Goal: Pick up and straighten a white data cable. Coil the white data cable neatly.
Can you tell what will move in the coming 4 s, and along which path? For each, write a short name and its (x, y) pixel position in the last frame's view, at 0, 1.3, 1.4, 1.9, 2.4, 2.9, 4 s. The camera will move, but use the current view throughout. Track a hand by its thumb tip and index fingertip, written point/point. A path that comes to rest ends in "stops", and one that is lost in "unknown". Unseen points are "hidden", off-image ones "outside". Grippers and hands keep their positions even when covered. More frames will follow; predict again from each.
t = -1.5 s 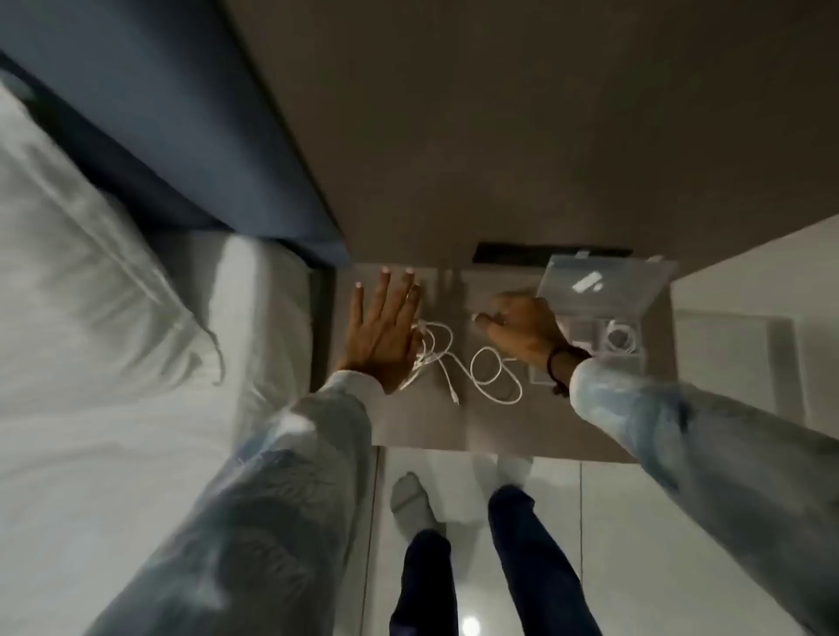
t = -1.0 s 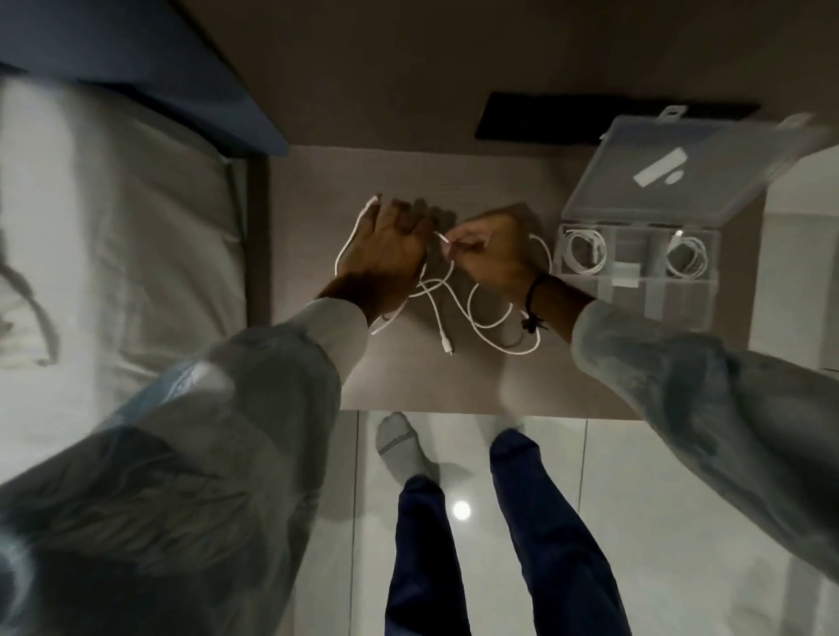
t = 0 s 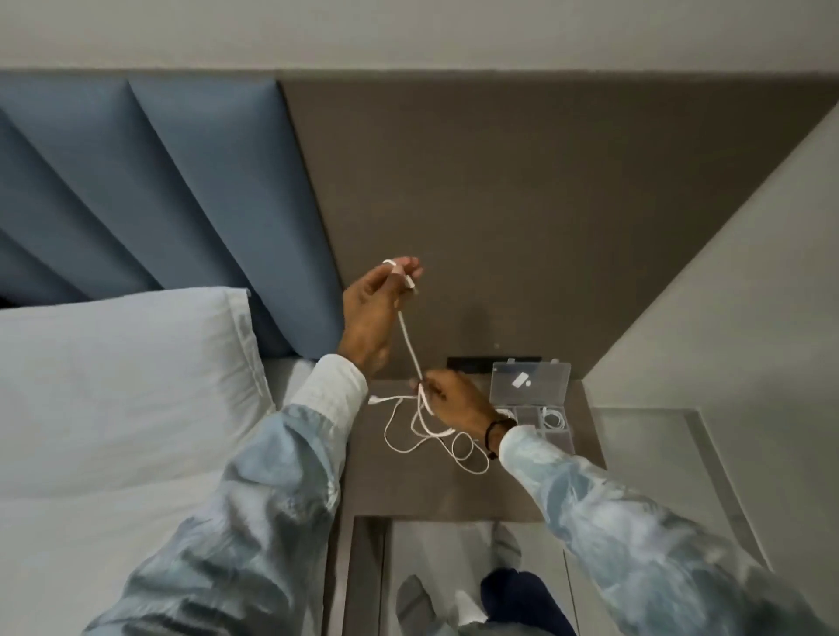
white data cable: (413, 357) (358, 312) (342, 314) (395, 361) (427, 401) (372, 308) (438, 356)
left hand: (403, 271)/(414, 268) (204, 238)/(203, 233) (189, 243)/(193, 233) (251, 332)/(259, 336) (303, 426)/(297, 453) (250, 238)/(255, 227) (342, 382)/(341, 415)
right hand: (420, 384)/(417, 396) (467, 360)/(490, 381) (491, 358)/(505, 383) (545, 318)/(527, 338) (607, 303)/(590, 322) (479, 342)/(490, 341) (533, 315)/(535, 324)

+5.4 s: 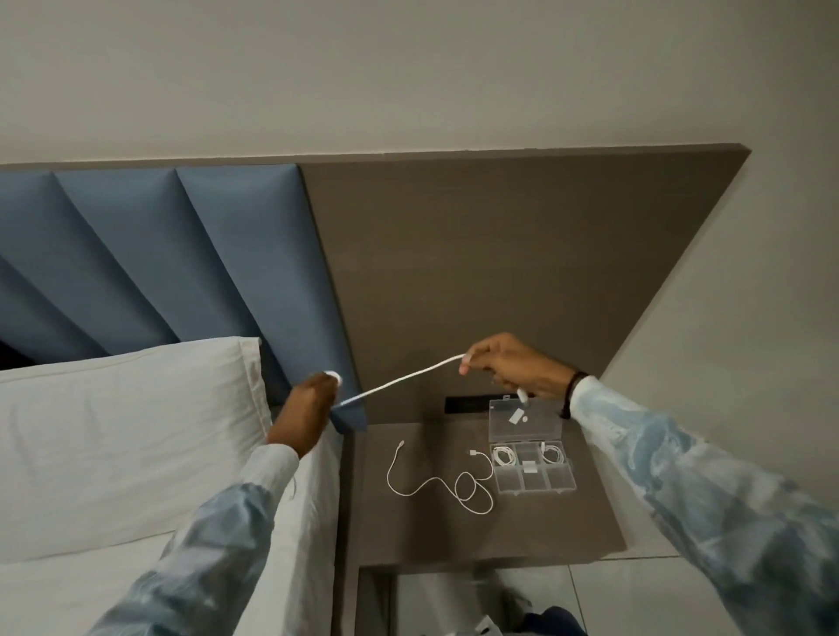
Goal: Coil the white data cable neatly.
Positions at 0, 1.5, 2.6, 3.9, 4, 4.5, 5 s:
white data cable: (400, 379) (423, 361) (426, 356) (416, 353) (417, 355) (458, 383) (516, 448)
left hand: (330, 395)/(337, 396) (404, 336)/(416, 358) (408, 343)/(421, 357) (402, 347)/(412, 349) (405, 349)/(418, 350) (439, 374)/(460, 383) (506, 452)/(508, 446)
right hand: (471, 362)/(465, 376) (430, 359)/(426, 366) (444, 351)/(432, 358) (435, 358)/(424, 358) (429, 358)/(421, 359) (451, 390)/(466, 386) (520, 441)/(524, 451)

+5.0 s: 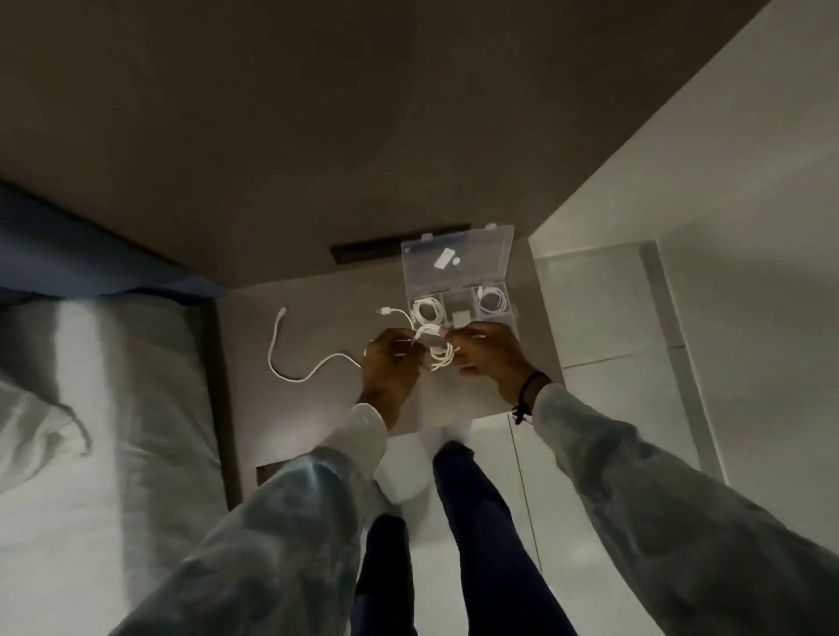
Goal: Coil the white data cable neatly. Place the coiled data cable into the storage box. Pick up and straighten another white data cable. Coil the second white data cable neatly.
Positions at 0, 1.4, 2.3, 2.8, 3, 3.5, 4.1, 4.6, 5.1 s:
white data cable: (434, 348) (429, 348) (429, 382) stops
white data cable: (330, 357) (383, 356) outside hidden hidden hidden hidden hidden hidden
left hand: (420, 351)/(422, 344) (382, 334)/(381, 335) outside unknown
right hand: (441, 335)/(449, 343) (417, 335)/(419, 311) outside unknown

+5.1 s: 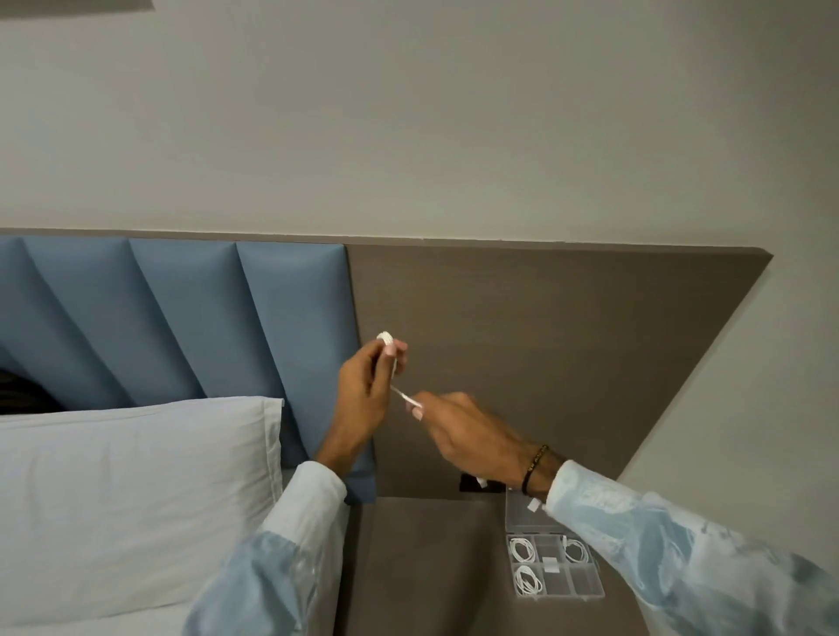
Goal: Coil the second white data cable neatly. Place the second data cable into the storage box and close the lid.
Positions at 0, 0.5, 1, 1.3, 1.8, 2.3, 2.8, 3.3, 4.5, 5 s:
white data cable: (396, 374) (433, 398) (439, 391) (452, 392) (463, 397) (461, 386) (453, 377) (487, 384) (587, 561) (589, 567)
left hand: (389, 346)/(406, 351) (423, 370)/(432, 405) (414, 364)/(425, 398) (428, 376)/(438, 389) (436, 372)/(447, 399) (429, 360)/(443, 388) (435, 373)/(434, 381) (457, 368)/(473, 388) (575, 561)/(574, 562) (580, 565)/(575, 560)
right hand: (418, 410)/(418, 415) (431, 372)/(435, 387) (455, 374)/(445, 381) (471, 385)/(471, 381) (465, 409)/(452, 405) (455, 416)/(456, 398) (470, 377)/(470, 374) (479, 392)/(479, 399) (596, 584)/(597, 582) (592, 567)/(594, 568)

